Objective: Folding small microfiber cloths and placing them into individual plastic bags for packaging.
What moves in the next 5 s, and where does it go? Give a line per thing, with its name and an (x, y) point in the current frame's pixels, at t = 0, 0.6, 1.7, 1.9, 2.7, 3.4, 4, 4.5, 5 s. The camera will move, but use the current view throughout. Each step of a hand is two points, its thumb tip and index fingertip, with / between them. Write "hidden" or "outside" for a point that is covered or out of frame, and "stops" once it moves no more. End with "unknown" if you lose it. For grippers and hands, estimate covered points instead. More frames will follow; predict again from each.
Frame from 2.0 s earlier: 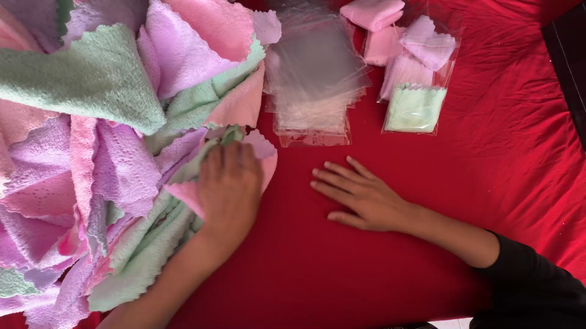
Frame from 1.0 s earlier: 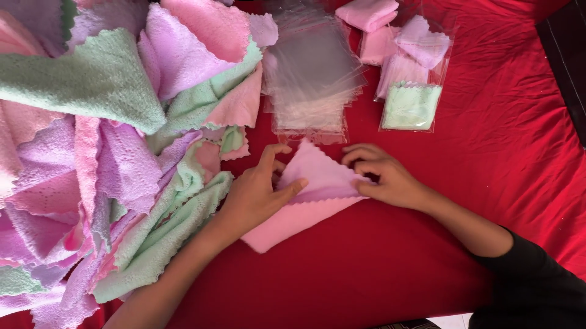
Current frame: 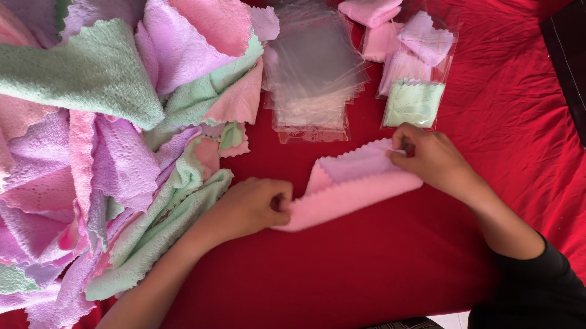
pink and lilac cloth: (348, 187) (344, 198) (359, 206) (339, 202) (333, 200) (370, 206) (367, 187) (347, 203) (346, 198)
left hand: (293, 213)/(283, 215) (315, 247)/(324, 248) (299, 202)/(295, 196) (260, 189)/(251, 184) (280, 189)/(242, 190) (369, 178)/(370, 166) (379, 200)/(386, 193) (344, 166)/(331, 159) (340, 162)/(348, 152)
right hand: (390, 158)/(397, 148) (403, 165)/(395, 144) (394, 156)/(392, 140) (392, 159)/(389, 142) (370, 186)/(369, 150) (391, 170)/(388, 143) (399, 186)/(423, 193) (345, 198)/(346, 192) (370, 226)/(359, 218)

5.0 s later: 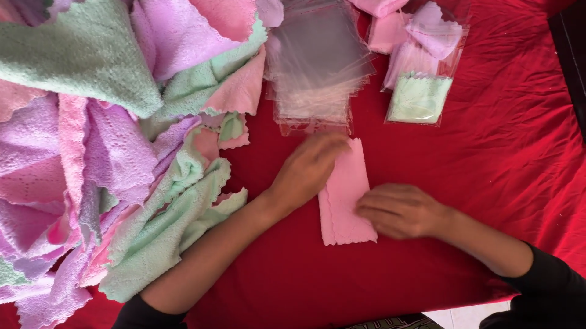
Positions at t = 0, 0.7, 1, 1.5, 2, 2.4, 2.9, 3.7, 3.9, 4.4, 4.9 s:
pink and lilac cloth: (346, 194) (345, 191) (344, 166) (331, 167) (334, 173) (332, 173) (324, 175) (333, 180) (342, 181) (380, 115) (357, 131)
clear plastic bag: hidden hidden hidden hidden (316, 57) (314, 75) (301, 159) (341, 201) (340, 201) (326, 187) (323, 186)
left hand: (341, 157)/(350, 146) (321, 235)/(335, 201) (336, 180)/(327, 141) (349, 216)/(357, 188) (335, 201)/(345, 174) (321, 177)/(333, 154) (299, 143)/(307, 131) (336, 206)/(346, 184) (336, 208)/(345, 187) (323, 194)/(334, 174) (323, 189)/(335, 163)
right hand: (371, 222)/(359, 214) (371, 201)/(365, 191) (372, 172)/(365, 149) (357, 171)/(351, 146) (359, 80)/(353, 54) (345, 116)/(339, 106) (337, 189)/(327, 183) (346, 176)/(338, 147) (352, 181)/(350, 168) (399, 123)/(405, 91) (375, 137)/(382, 95)

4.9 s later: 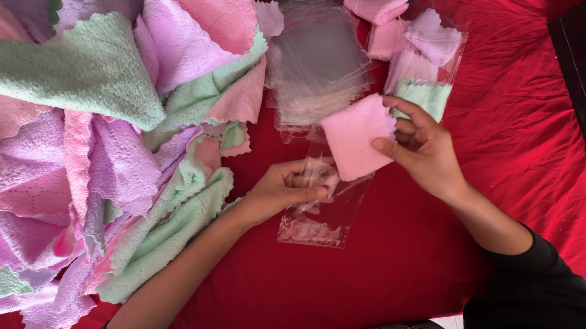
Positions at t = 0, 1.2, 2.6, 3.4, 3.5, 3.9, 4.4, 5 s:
pink and lilac cloth: (359, 137) (353, 158) (343, 172) (329, 160) (333, 155) (326, 151) (341, 149) (334, 200)
clear plastic bag: (325, 192) (303, 166) (293, 150) (291, 144) (291, 141) (297, 137) (319, 152) (318, 210)
left hand: (325, 195)/(336, 169) (304, 156)/(323, 139) (336, 186)/(333, 155) (335, 180)/(324, 146) (334, 182)/(328, 151) (329, 179)/(322, 154) (343, 214)/(350, 193) (325, 187)/(323, 168)
right hand: (376, 143)/(383, 102) (350, 152)/(346, 140) (340, 152)/(344, 147) (340, 164)/(347, 149) (345, 156)/(351, 141) (342, 153)/(343, 142) (367, 140)/(359, 140) (343, 184)/(331, 182)

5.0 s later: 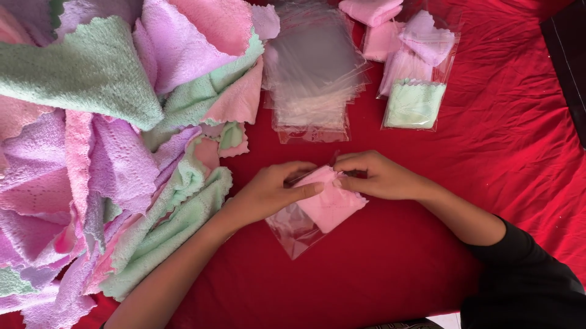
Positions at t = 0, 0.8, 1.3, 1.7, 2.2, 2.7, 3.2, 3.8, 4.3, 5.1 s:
pink and lilac cloth: (330, 198) (311, 170) (325, 171) (324, 174) (320, 188) (326, 184) (321, 177) (326, 176) (392, 44) (392, 44)
clear plastic bag: (314, 208) (316, 158) (328, 155) (323, 157) (320, 174) (324, 166) (318, 163) (323, 164) (414, 36) (414, 36)
green and pink cloth: (209, 224) (209, 224) (209, 224) (209, 224) (209, 224) (209, 224) (209, 224) (209, 224) (209, 224) (225, 227)
left hand: (321, 185)/(318, 167) (308, 159)/(307, 138) (305, 155)/(310, 150) (305, 155)/(308, 155) (299, 153)/(302, 159) (299, 167)/(294, 155) (323, 197)/(322, 151) (327, 198)/(320, 147) (328, 199)/(320, 152) (241, 203)/(234, 206)
right hand: (339, 182)/(327, 181) (373, 126)/(377, 102) (350, 152)/(353, 148) (344, 154)/(347, 161) (338, 159)/(333, 169) (347, 153)/(354, 135) (323, 183)/(321, 143) (341, 168)/(349, 162) (432, 78)/(441, 80) (330, 198)/(323, 163)

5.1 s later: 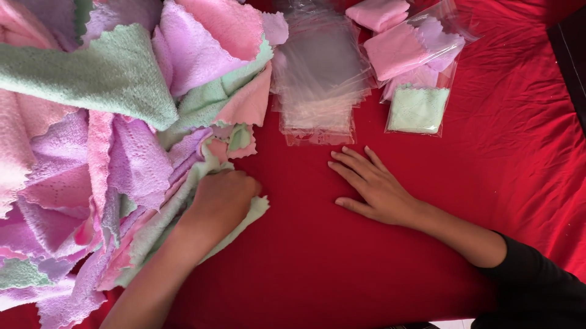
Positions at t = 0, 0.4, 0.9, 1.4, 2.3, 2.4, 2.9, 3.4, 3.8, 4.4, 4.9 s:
green and pink cloth: (233, 227) (273, 233) (280, 232) (312, 211) (326, 203) (328, 205) (330, 196) (330, 195) (332, 196) (362, 189) (364, 191)
green and lilac cloth: (165, 233) (232, 205) (237, 206) (240, 232) (240, 232) (240, 232) (240, 232) (229, 199) (216, 207) stops
left hand: (247, 204)/(241, 207) (325, 188)/(325, 183) (332, 191)/(331, 182) (292, 213)/(277, 211) (276, 176)/(270, 173) (278, 177)/(276, 168) (264, 158)/(259, 154) (309, 203)/(295, 160) (279, 205)/(258, 203) (366, 188)/(367, 162) (369, 216)/(362, 169)
right hand: (335, 201)/(329, 166) (335, 203)/(325, 170) (335, 200)/(335, 182) (385, 168)/(380, 168) (400, 207)/(392, 204) (385, 165)/(376, 160) (388, 151)/(390, 143) (347, 195)/(345, 158) (365, 188)/(368, 149) (372, 180)/(371, 154) (393, 182)/(409, 183)

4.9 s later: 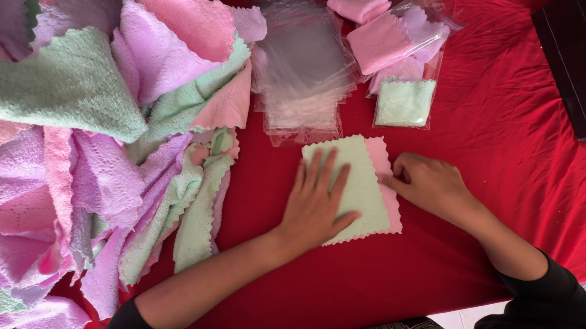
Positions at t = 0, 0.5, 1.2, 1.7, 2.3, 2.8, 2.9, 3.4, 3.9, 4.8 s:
green and pink cloth: (353, 189) (342, 194) (333, 194) (328, 188) (317, 174) (313, 175) (312, 176) (311, 178) (311, 178) (319, 180)
clear plastic bag: hidden hidden hidden hidden hidden (298, 62) (297, 67) (310, 142) (299, 176) (256, 98)
left hand: (359, 213)/(350, 166) (325, 178)/(329, 172) (320, 167)/(318, 154) (324, 258)/(329, 181) (332, 212)/(340, 197) (335, 228)/(337, 176) (334, 226)/(336, 177) (302, 164)/(316, 170) (286, 151)/(297, 153) (234, 131)/(241, 114)
right hand: (382, 177)/(398, 177) (355, 195)/(356, 187) (369, 214)/(356, 212) (355, 202)/(346, 195) (338, 180)/(341, 170) (348, 81)/(331, 63) (340, 84)/(327, 72) (331, 173)/(326, 167) (346, 192)/(334, 188) (326, 178)/(333, 161)

